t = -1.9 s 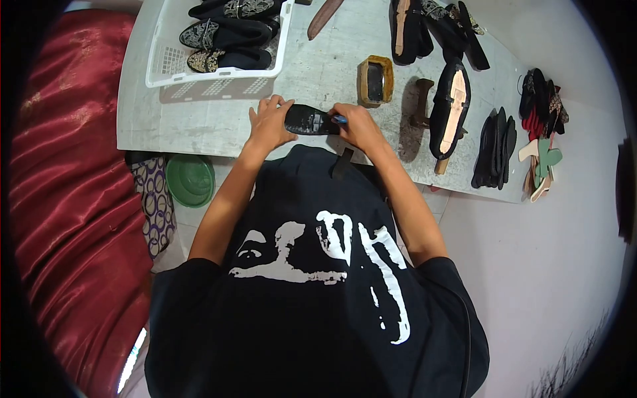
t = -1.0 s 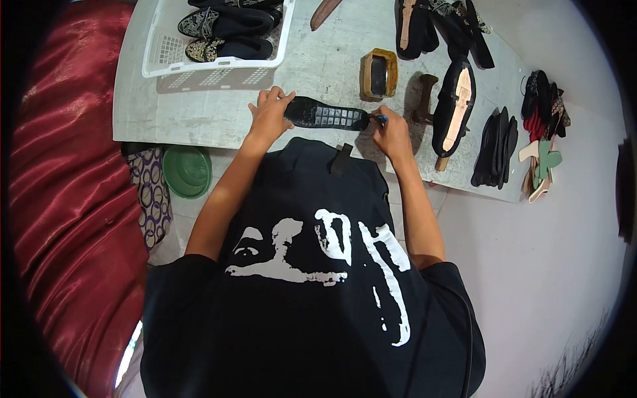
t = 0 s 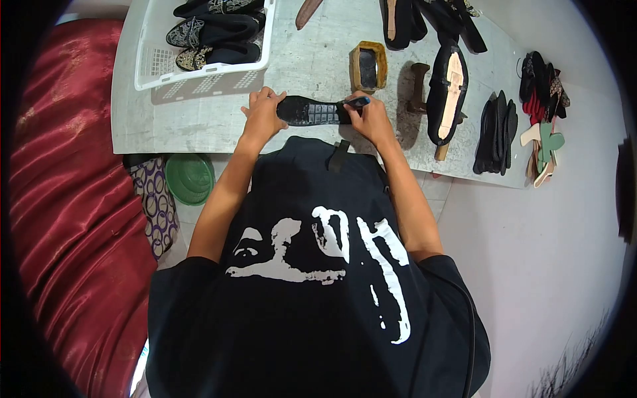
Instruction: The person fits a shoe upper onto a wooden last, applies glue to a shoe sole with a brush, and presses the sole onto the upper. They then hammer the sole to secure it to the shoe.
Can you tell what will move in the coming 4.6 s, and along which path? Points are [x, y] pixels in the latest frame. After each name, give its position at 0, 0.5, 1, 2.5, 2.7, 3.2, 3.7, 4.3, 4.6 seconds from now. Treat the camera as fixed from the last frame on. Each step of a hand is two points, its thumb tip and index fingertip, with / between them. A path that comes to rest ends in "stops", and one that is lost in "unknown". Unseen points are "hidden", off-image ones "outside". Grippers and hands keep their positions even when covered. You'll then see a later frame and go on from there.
blue-handled glue brush: [357, 102] [370, 113] [369, 105] [363, 122] [335, 123] [294, 118] [289, 112] [299, 101] [296, 102]
left hand: [284, 126]/[286, 95] [284, 126]/[286, 95] [285, 127]/[286, 95] [290, 123]/[296, 100] [283, 126]/[284, 109] [283, 127]/[284, 109] [278, 129]/[281, 95] stops
right hand: [349, 106]/[353, 103] [363, 118]/[371, 116] [361, 108]/[364, 106] [348, 119]/[352, 118] [321, 127]/[325, 123] [297, 128]/[295, 118] [281, 122]/[283, 116] [286, 106]/[290, 101] [285, 111]/[288, 107]

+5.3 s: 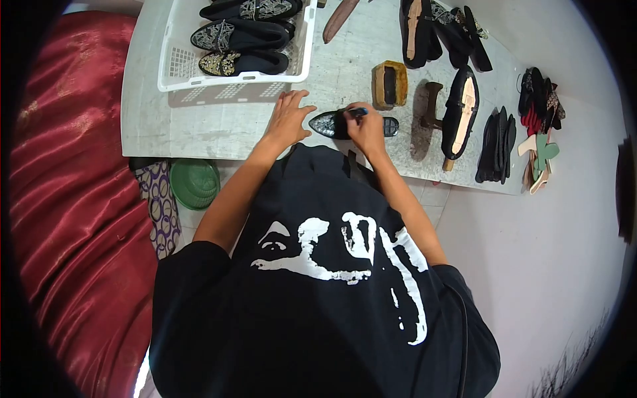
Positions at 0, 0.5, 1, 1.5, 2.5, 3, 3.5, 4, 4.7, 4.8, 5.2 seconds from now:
black rubber shoe sole: [346, 124] [356, 124] [359, 125] [339, 125] [336, 124] [332, 123] [342, 125] stops
blue-handled glue brush: [355, 113] [360, 135] [369, 134] [367, 130] [366, 118] [339, 118] [376, 129] [372, 123] [363, 122] [363, 121] [372, 124]
left hand: [308, 133]/[315, 107] [326, 141]/[342, 107] [329, 140]/[342, 111] [303, 139]/[315, 108] [300, 139]/[302, 110] [297, 132]/[295, 113] stops
right hand: [347, 119]/[345, 113] [361, 139]/[356, 124] [365, 140]/[365, 132] [357, 130]/[360, 125] [364, 121]/[364, 114] [339, 121]/[340, 114] [369, 130]/[373, 131] [368, 127]/[371, 126] [357, 128]/[363, 127] [357, 128]/[363, 127] [362, 126]/[366, 124]

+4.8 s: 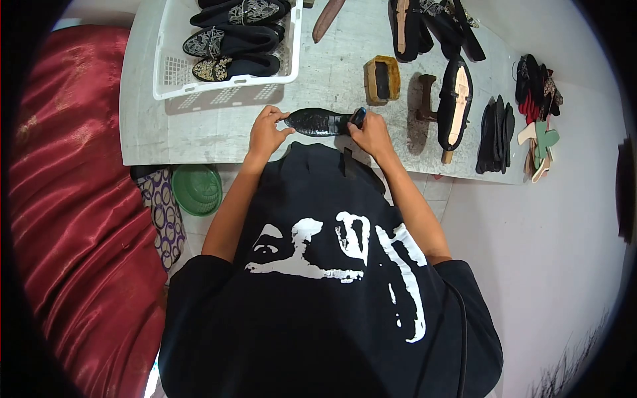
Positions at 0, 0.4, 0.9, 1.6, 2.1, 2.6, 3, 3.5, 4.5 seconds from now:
blue-handled glue brush: [357, 117] [367, 120] [318, 130] [308, 126] [308, 113] [313, 103] [296, 108] [355, 103] [326, 105]
right hand: [351, 124]/[358, 123] [356, 122]/[360, 121] [318, 132]/[317, 126] [308, 132]/[306, 122] [302, 120]/[304, 113] [304, 112]/[308, 107] [289, 117]/[295, 112] [339, 103]/[343, 104] [320, 116]/[321, 113]

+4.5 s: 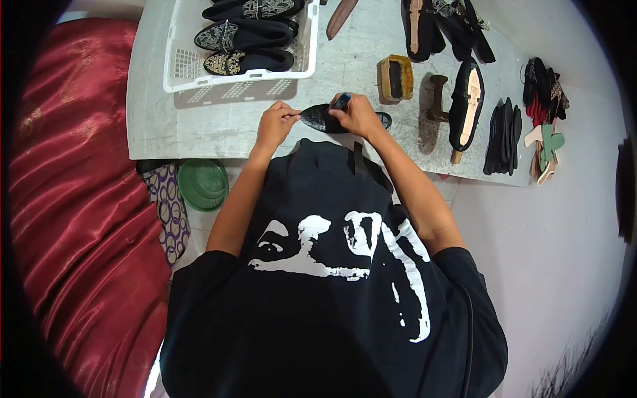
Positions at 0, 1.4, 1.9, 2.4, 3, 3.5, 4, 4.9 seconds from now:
blue-handled glue brush: [340, 102] [349, 103] [344, 105] [334, 129] [334, 118] [331, 125] [329, 120] [304, 102]
left hand: [300, 118]/[300, 112] [300, 117]/[299, 111] [300, 118]/[299, 112] [300, 118]/[299, 112] [300, 117]/[299, 112] [300, 117]/[299, 112] [298, 118]/[300, 111] [289, 119]/[291, 100]
right hand: [335, 113]/[335, 110] [343, 109]/[343, 104] [340, 115]/[340, 112] [335, 133]/[331, 126] [332, 124]/[330, 119] [332, 130]/[328, 123] [326, 127]/[326, 121] [302, 114]/[308, 106]

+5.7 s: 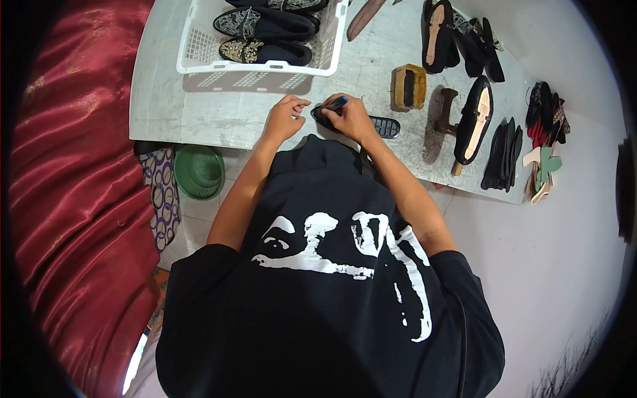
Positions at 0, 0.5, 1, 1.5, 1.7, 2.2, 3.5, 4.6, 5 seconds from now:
blue-handled glue brush: [334, 104] [349, 109] [369, 115] [357, 115] [377, 118] [368, 118] [335, 106] [386, 121] [415, 130]
left hand: [300, 116]/[310, 104] [307, 118]/[313, 109] [309, 117]/[312, 110] [309, 117]/[312, 110] [309, 116]/[312, 110] [310, 116]/[312, 111] [306, 114]/[312, 107] [318, 126]/[321, 103] [329, 133]/[328, 105]
right hand: [326, 110]/[328, 106] [335, 115]/[339, 115] [355, 118]/[358, 117] [343, 121]/[347, 118] [360, 119]/[364, 116] [353, 124]/[356, 120] [326, 114]/[332, 111] [380, 121]/[383, 115] [410, 133]/[412, 127]

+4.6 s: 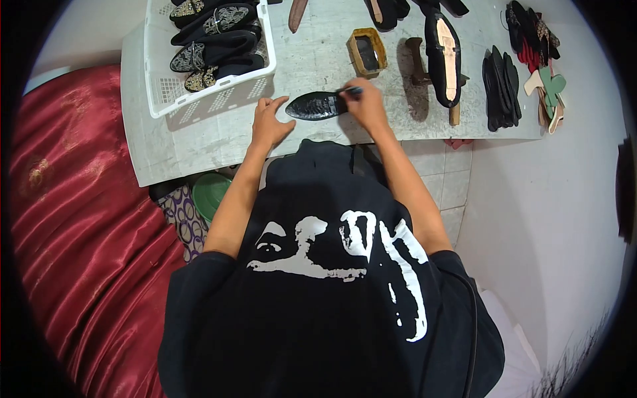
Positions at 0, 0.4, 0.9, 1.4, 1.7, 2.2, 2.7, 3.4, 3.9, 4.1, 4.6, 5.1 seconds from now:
blue-handled glue brush: [350, 92] [386, 91] [356, 93] [346, 92] [355, 87] [370, 91] [343, 97] [342, 109] [385, 95] [353, 104] [350, 101] [360, 87]
left hand: [292, 121]/[287, 98] [305, 124]/[295, 98] [313, 126]/[296, 100] stops
right hand: [345, 94]/[346, 87] [382, 95]/[381, 88] [359, 96]/[354, 90] [345, 95]/[346, 91] [357, 92]/[356, 87] [373, 94]/[369, 88] [343, 100]/[339, 93] [342, 116]/[335, 109] [385, 102]/[382, 95] [355, 112]/[350, 104] [355, 103]/[347, 96] [362, 92]/[361, 87]

